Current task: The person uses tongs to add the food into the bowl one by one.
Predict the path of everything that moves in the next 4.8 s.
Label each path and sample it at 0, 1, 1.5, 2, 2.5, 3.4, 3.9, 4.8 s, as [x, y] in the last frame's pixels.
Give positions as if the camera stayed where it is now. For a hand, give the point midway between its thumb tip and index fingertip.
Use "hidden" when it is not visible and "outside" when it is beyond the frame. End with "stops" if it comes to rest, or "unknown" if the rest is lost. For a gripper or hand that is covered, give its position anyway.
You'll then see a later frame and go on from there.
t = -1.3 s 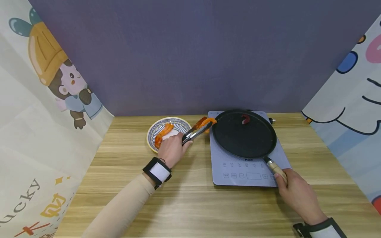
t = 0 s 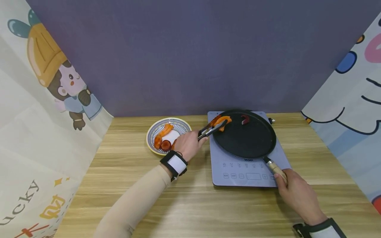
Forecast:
metal tongs with black grips: [211, 129] [216, 127] [218, 125] [219, 124] [219, 124] [219, 128] [213, 131] [199, 134]
left hand: [204, 141] [210, 138] [213, 135] [213, 133] [213, 134] [214, 137] [206, 142] [191, 149]

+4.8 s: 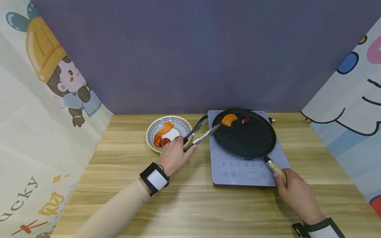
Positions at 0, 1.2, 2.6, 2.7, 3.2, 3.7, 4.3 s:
metal tongs with black grips: [199, 133] [187, 140] [169, 140] [168, 140] [163, 139] [161, 138] [159, 135]
left hand: [191, 147] [178, 152] [162, 152] [160, 152] [156, 151] [153, 150] [151, 149]

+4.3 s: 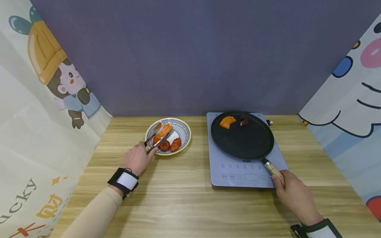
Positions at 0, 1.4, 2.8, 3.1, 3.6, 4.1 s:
metal tongs with black grips: [158, 137] [161, 135] [165, 134] stops
long orange meat slice: [164, 131] [165, 130] [168, 129] [169, 129] stops
left hand: [150, 151] [153, 146] [156, 146] stops

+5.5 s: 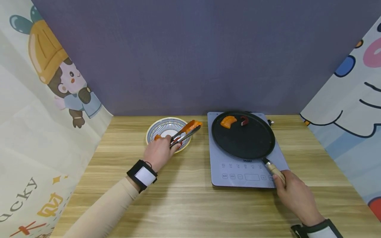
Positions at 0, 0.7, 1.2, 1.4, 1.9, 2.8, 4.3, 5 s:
metal tongs with black grips: [184, 134] [193, 137] [198, 137] [201, 137] [209, 137] [223, 136] [240, 134] [245, 132]
long orange meat slice: [193, 126] [203, 129] [210, 129] [214, 129] [222, 131] [236, 132] [250, 131] [254, 130]
left hand: [175, 146] [184, 148] [190, 149] [192, 149] [201, 149] [215, 147] [233, 142] [238, 141]

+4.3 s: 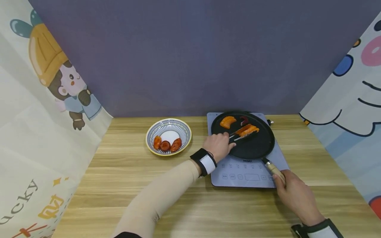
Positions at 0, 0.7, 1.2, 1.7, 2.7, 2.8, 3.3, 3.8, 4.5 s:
metal tongs with black grips: [239, 134] [244, 132] [246, 132] [247, 131] [245, 130] [245, 131] [241, 134] [239, 140] [230, 145]
left hand: [232, 143] [238, 141] [241, 140] [242, 138] [240, 140] [240, 140] [233, 144] [230, 149] [223, 156]

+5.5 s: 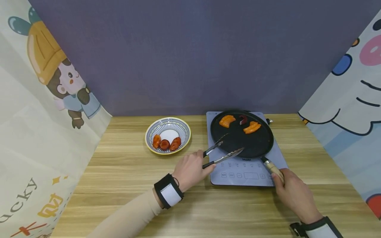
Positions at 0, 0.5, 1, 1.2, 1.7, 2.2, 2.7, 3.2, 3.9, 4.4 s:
metal tongs with black grips: [219, 153] [210, 153] [199, 151] [195, 151] [186, 149] [175, 149] [171, 147] stops
left hand: [210, 164] [200, 166] [190, 165] [186, 165] [177, 163] [167, 162] [162, 160] stops

